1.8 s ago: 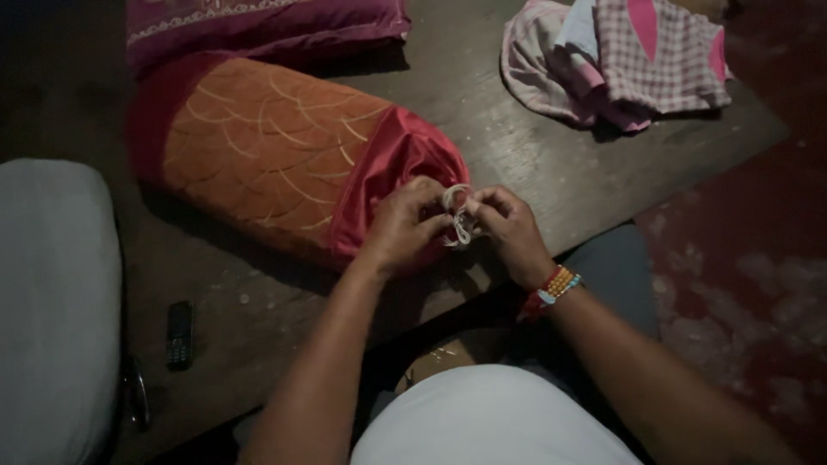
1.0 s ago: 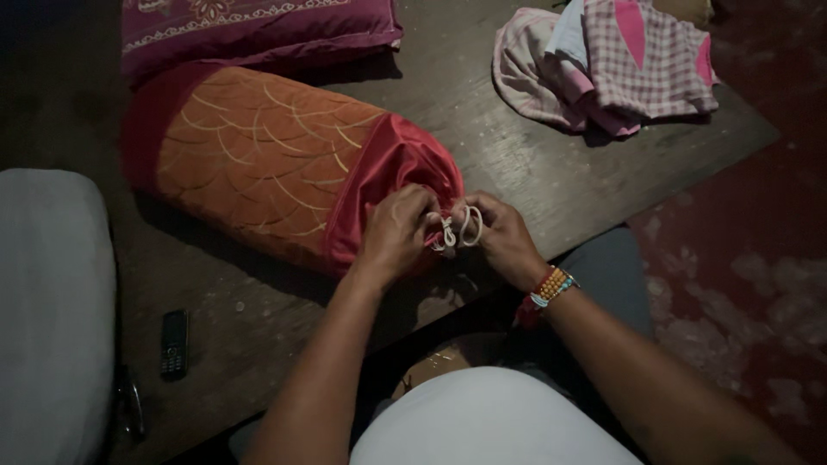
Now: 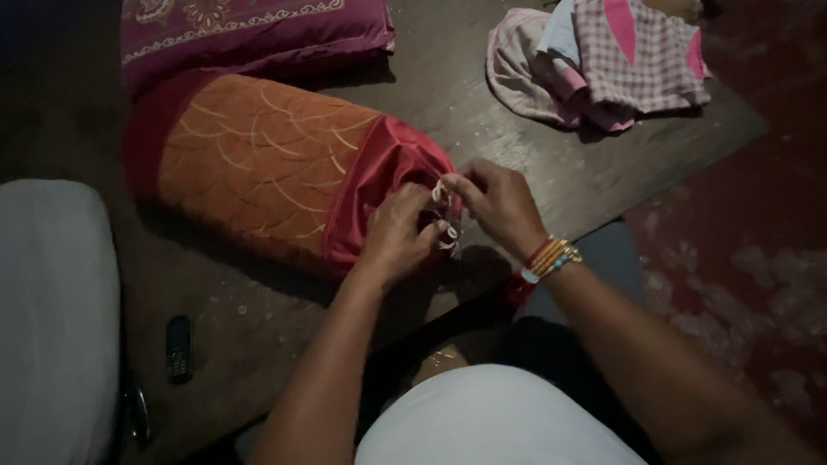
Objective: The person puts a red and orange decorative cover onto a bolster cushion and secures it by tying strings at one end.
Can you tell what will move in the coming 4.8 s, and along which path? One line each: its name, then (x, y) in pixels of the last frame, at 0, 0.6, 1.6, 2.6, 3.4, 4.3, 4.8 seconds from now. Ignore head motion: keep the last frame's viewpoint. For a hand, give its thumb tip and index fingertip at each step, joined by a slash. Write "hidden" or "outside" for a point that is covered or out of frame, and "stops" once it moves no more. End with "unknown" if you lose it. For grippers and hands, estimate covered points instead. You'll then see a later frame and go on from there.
left hand: (442, 226)/(433, 201) (453, 215)/(440, 203) (444, 200)/(440, 195) (449, 207)/(449, 199) (441, 186)/(430, 186) (439, 217)/(443, 214) (437, 222)/(444, 218)
right hand: (450, 179)/(456, 191) (447, 234)/(452, 235) (439, 232)/(451, 238) (444, 234)/(450, 252) (440, 237)/(456, 244) (450, 234)/(449, 220) (449, 240)/(442, 224)

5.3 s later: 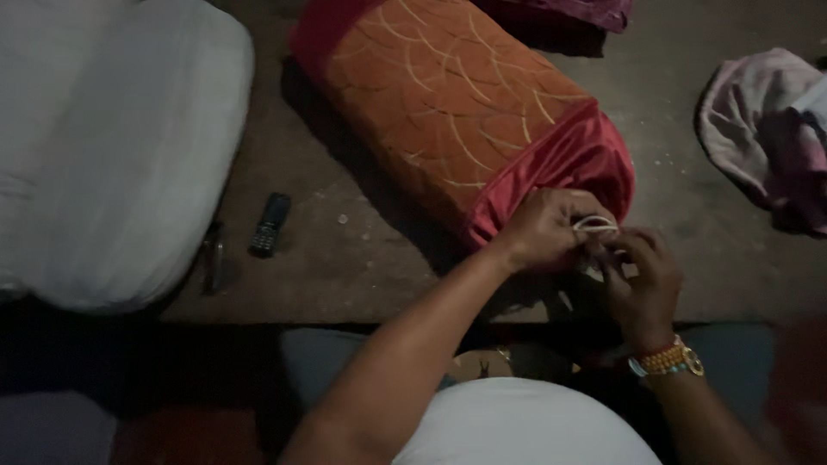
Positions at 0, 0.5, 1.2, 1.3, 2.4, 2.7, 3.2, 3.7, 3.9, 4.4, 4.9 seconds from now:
bolster cushion in red and orange cover: (460, 106) (450, 106) (462, 105) (466, 109) (478, 116) (463, 111) (455, 105) (456, 105) (460, 101) (474, 96) (476, 91)
left hand: (605, 233)/(609, 227) (588, 234)/(600, 224) (561, 255)/(589, 219) (561, 249)/(583, 224) (512, 242)/(527, 236) (529, 253)/(529, 237) (526, 265)/(532, 252) (521, 264)/(538, 250) (542, 247)/(559, 237) (584, 217)/(613, 214) (572, 205)/(582, 203)
right hand: (601, 247)/(608, 234) (598, 253)/(609, 230) (614, 251)/(617, 240) (605, 262)/(612, 228) (568, 241)/(560, 228) (560, 276)/(556, 259) (555, 262)/(546, 255) (551, 248)/(543, 245) (566, 234)/(561, 225) (576, 226)/(581, 208) (568, 228)/(568, 214)

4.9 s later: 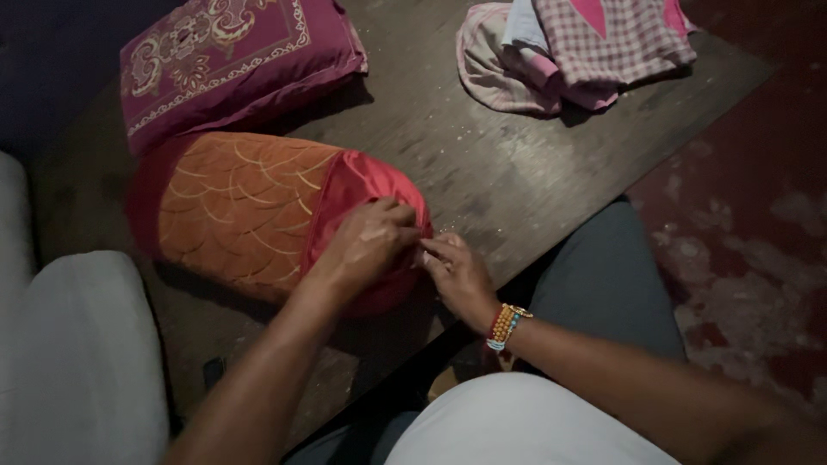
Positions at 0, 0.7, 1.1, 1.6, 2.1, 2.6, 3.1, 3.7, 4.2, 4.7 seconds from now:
left hand: (406, 246)/(415, 238) (404, 283)/(389, 267) (397, 277)/(390, 269) (399, 272)/(399, 269) (400, 280)/(397, 276) (399, 280)/(398, 274) (405, 300)/(402, 286) (422, 293)/(402, 287) (397, 306)/(401, 289) (379, 312)/(381, 292)
right hand: (426, 258)/(423, 245) (419, 258)/(413, 254) (419, 256)/(415, 255) (424, 275)/(419, 260) (433, 270)/(439, 265) (420, 297)/(422, 275) (435, 279)/(432, 277) (425, 286)/(426, 272) (429, 280)/(427, 271) (431, 266)/(435, 268)

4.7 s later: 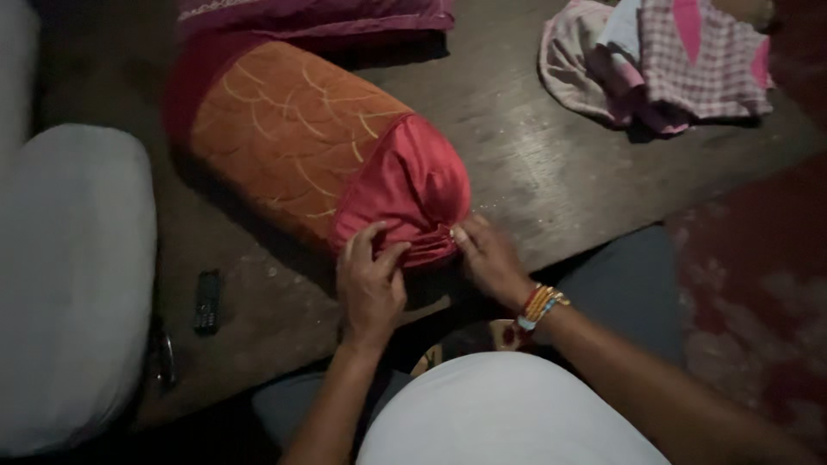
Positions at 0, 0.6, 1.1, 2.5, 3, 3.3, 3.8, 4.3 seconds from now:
left hand: (397, 263)/(405, 244) (448, 269)/(431, 246) (439, 258)/(432, 249) (450, 267)/(448, 247) (440, 253)/(449, 233) (446, 256)/(460, 232) (456, 259)/(460, 235) (453, 259)/(467, 245)
right hand: (457, 232)/(458, 235) (464, 235)/(455, 244) (453, 253)/(442, 246) (464, 251)/(461, 247) (468, 260)/(456, 245) (464, 263)/(462, 243) (462, 263)/(469, 254) (464, 261)/(473, 254)

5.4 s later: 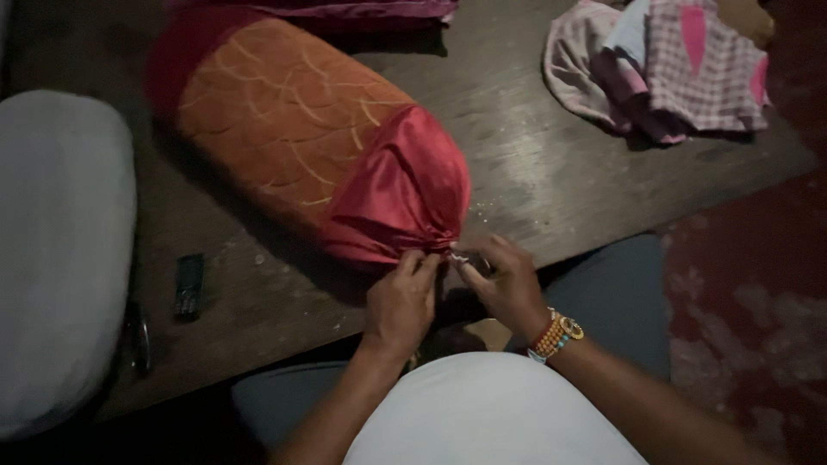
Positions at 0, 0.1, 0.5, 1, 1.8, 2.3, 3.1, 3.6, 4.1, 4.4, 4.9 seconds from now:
bolster cushion in red and orange cover: (308, 134) (314, 139) (305, 137) (301, 141) (300, 141) (315, 125) (327, 146) (333, 142) (333, 139) (325, 141) (360, 168)
left hand: (432, 278)/(436, 255) (433, 282)/(438, 261) (433, 287)/(438, 276) (429, 279)/(430, 277) (432, 272)/(432, 271) (422, 278)/(429, 265) (416, 262)/(427, 239) (418, 260)/(420, 247) (411, 233)/(392, 186) (317, 200)/(285, 177) (402, 232)/(402, 233)
right hand: (461, 264)/(458, 245) (454, 270)/(447, 246) (460, 264)/(438, 247) (458, 272)/(439, 263) (467, 279)/(435, 258) (442, 258)/(442, 248) (464, 276)/(460, 257) (446, 267)/(438, 249) (432, 209)/(453, 152) (454, 180)/(478, 140) (465, 117)/(467, 91)

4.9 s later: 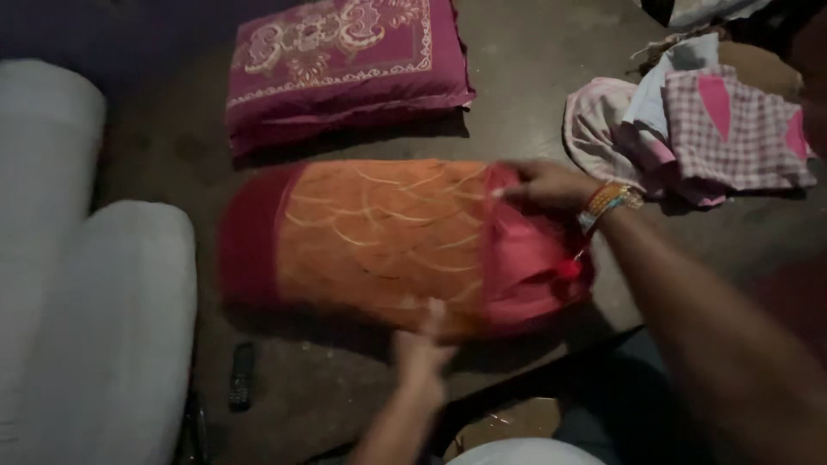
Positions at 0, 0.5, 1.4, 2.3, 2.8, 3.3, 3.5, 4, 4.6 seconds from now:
bolster cushion in red and orange cover: (401, 248) (403, 258) (409, 269) (420, 279) (440, 276) (472, 260) (498, 237) (498, 268) (506, 276)
left hand: (446, 306)/(444, 304) (383, 250)/(357, 225) (240, 244)/(249, 282) (346, 265)/(321, 257) (364, 241)/(344, 232) (404, 313)/(359, 285) (438, 325)/(415, 294) (451, 320)/(448, 315) (498, 323)/(489, 312)
right hand: (495, 194)/(493, 168) (430, 254)/(439, 206) (606, 167)/(608, 181) (526, 253)/(539, 237) (539, 275)/(553, 255) (538, 180)/(539, 149) (546, 150)/(532, 128) (552, 329)/(561, 314) (532, 353)/(544, 344)

